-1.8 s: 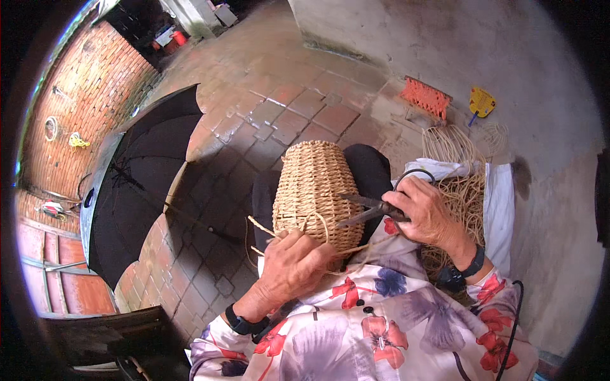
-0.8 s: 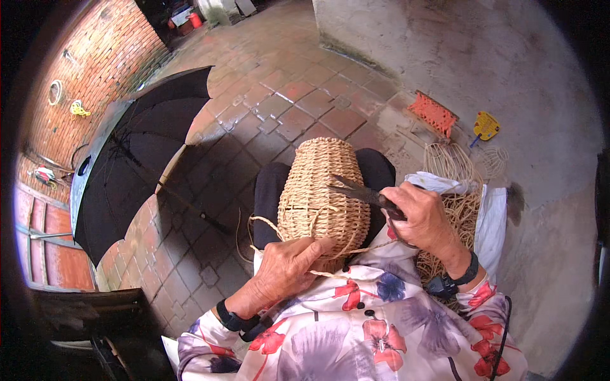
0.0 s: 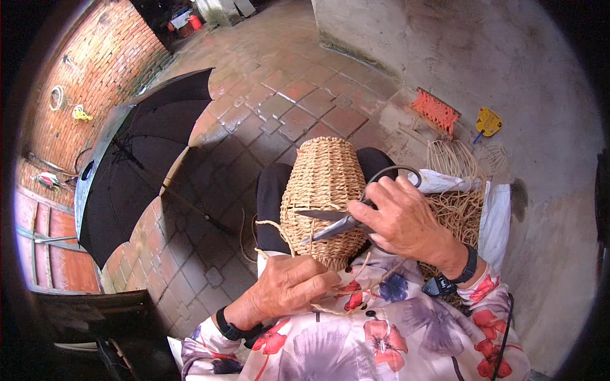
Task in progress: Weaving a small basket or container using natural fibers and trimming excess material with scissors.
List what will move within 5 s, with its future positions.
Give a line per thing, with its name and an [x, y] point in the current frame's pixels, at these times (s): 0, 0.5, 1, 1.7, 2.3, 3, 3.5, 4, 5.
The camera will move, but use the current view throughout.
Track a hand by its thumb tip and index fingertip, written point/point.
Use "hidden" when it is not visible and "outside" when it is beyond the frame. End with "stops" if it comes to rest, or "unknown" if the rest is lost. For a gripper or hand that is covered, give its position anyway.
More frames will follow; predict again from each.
woven fiber basket: [323, 195] [322, 195] [329, 213] [329, 213] [329, 213] [329, 213] [329, 213] [329, 213] [298, 225]
black metal scissors: [351, 218] [335, 223] [390, 245] [373, 69] [244, 81] [491, 76] [312, 115] [351, 78] [258, 147]
bunch of fiber cord strands: [295, 257] [309, 268] [281, 256] [294, 133] [189, 113] [217, 175] [287, 132] [306, 122] [200, 241]
left hand: [326, 290]/[335, 276] [333, 297]/[338, 278] [292, 255]/[288, 243] [318, 177]/[315, 142] [91, 19]/[117, 11] [87, 225]/[87, 215] [275, 141]/[288, 137] [301, 138]/[312, 140] [210, 251]/[218, 247]
right hand: [373, 222]/[361, 209] [361, 226]/[345, 212] [388, 260]/[382, 234] [350, 135]/[342, 91] [254, 103]/[239, 85] [482, 82]/[483, 65] [320, 155]/[311, 119] [338, 116]/[329, 99] [260, 163]/[260, 158]

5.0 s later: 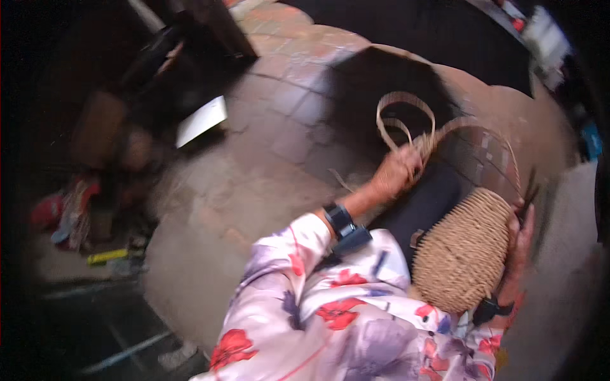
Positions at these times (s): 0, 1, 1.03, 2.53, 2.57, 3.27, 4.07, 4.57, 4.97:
black metal scissors: [525, 205] [515, 196] [515, 197] [530, 189] [526, 188] [553, 200] [560, 222] [560, 193] [580, 226]
bunch of fiber cord strands: [417, 138] [153, 256] [167, 245] [289, 125] [298, 124] [439, 169] [467, 136] [521, 192] [472, 130]
left hand: [416, 158]/[415, 162] [149, 246]/[151, 248] [170, 233]/[173, 237] [281, 111]/[296, 122] [292, 113]/[307, 125] [413, 171]/[406, 172] [468, 113]/[473, 124] [514, 187]/[502, 196] [435, 105]/[430, 105]
right hand: [514, 210]/[513, 203] [510, 204]/[507, 198] [509, 205]/[507, 198] [514, 200]/[518, 189] [514, 201]/[517, 186] [540, 218]/[540, 194] [538, 242]/[546, 215] [544, 206]/[565, 174] [567, 241]/[574, 214]

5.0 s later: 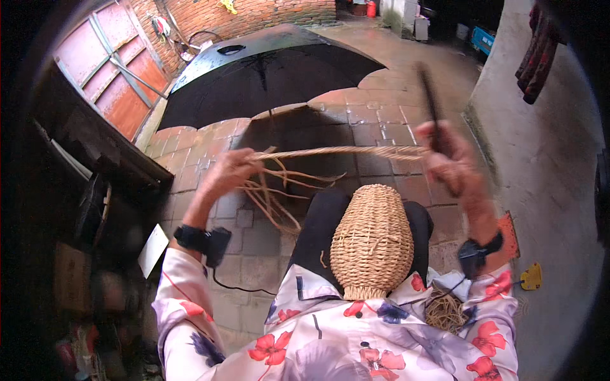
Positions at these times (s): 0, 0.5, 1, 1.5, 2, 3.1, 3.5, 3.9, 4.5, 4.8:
black metal scissors: [437, 133] [540, 195] [433, 157] [403, 161] [513, 195] [476, 222] [441, 240] [501, 226] [532, 298] [536, 370]
bunch of fiber cord strands: [272, 167] [193, 179] [269, 167] [264, 165] [197, 162] [143, 215] [151, 209] [156, 203] [205, 123] [369, 93]
long single fiber cord: hidden hidden hidden [322, 177] [347, 177] [291, 240] [290, 235] [394, 227] [487, 252] [520, 317]
left hand: [259, 164]/[259, 165] [196, 173]/[193, 174] [269, 170]/[263, 167] [230, 142]/[239, 131] [173, 150]/[178, 145] [140, 206]/[143, 204] [142, 203]/[152, 199] [146, 197]/[154, 201] [191, 121]/[198, 126] [374, 76]/[371, 84]
right hand: [432, 159]/[422, 133] [534, 195]/[534, 189] [427, 177]/[432, 149] [397, 184]/[387, 167] [512, 197]/[508, 191] [471, 227]/[471, 217] [436, 248]/[433, 236] [496, 232]/[495, 225] [529, 282]/[527, 282] [540, 364]/[538, 364]

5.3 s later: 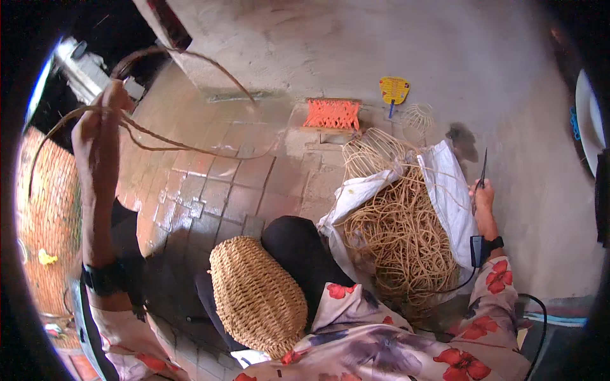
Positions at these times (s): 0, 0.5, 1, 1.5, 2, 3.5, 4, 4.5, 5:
woven fiber basket: [257, 297] [257, 297] [257, 297] [257, 297] [257, 297] [245, 304] [245, 311] [254, 297] [244, 303]
black metal scissors: [480, 185] [446, 228] [411, 250] [400, 234] [413, 169] [419, 146] [361, 252] [354, 260] [348, 267]
bunch of fiber cord strands: [129, 116] [278, 152] [342, 110] [342, 110] [342, 110] hidden hidden hidden hidden
left hand: [117, 89]/[126, 104] [288, 140]/[289, 142] [312, 95]/[313, 89] [314, 180]/[321, 169] [210, 196]/[217, 192] [201, 296]/[203, 292] [211, 334]/[223, 329] [209, 330]/[211, 326] [189, 280]/[193, 267]
right hand: [477, 180]/[474, 182] [440, 228]/[441, 228] [404, 254]/[406, 252] [391, 246]/[394, 236] [409, 180]/[411, 167] [412, 152]/[415, 152] [358, 260]/[362, 252] [295, 244]/[293, 235] [312, 230]/[313, 230]

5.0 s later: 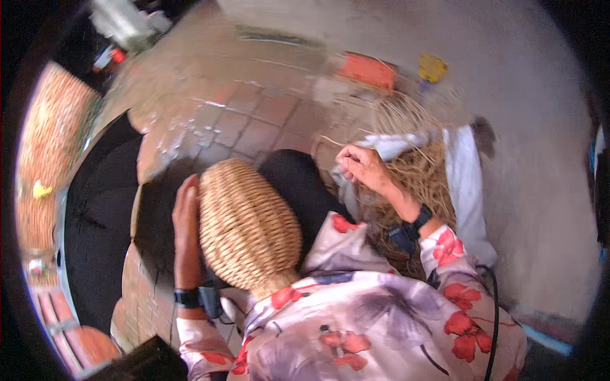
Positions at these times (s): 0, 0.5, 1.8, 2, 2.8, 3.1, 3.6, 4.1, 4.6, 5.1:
woven fiber basket: [248, 227] [241, 230] [241, 224] [245, 228] [273, 211] [277, 211] [280, 218] [269, 217] [269, 215] [263, 212]
black metal scissors: [355, 222] [347, 228] [358, 182] [327, 145] [259, 140] [265, 140] [267, 156] [254, 161] [283, 155] [282, 153]
left hand: [192, 186]/[199, 176] [191, 186]/[196, 177] [204, 184]/[204, 170] [206, 191]/[205, 174] [250, 241]/[223, 212] [238, 258]/[223, 233] [79, 238]/[84, 229] [187, 188]/[201, 177] [204, 203]/[204, 177] [206, 203]/[200, 181]
right hand: [340, 160]/[339, 162] [359, 248]/[359, 246] [352, 186]/[353, 181] [319, 162]/[319, 147] [253, 156]/[252, 139] [257, 153]/[259, 133] [254, 170]/[258, 147] [245, 181]/[245, 152] [268, 167]/[273, 146] [268, 176]/[273, 148]

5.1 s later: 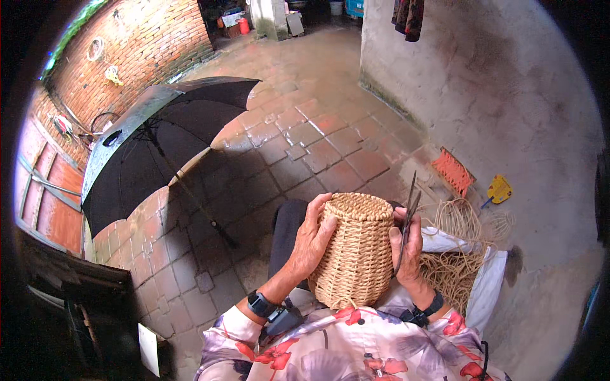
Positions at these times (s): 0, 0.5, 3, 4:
woven fiber basket: [354, 250] [353, 248] [363, 249] [337, 232]
black metal scissors: [408, 217] [413, 212] [408, 213] [350, 205]
left hand: [334, 218]/[328, 196] [337, 229]/[326, 198] [143, 144]/[159, 143] [123, 127]/[128, 121]
right hand: [392, 227]/[399, 209] [397, 218]/[403, 203] [400, 222]/[408, 207] [341, 222]/[350, 194]

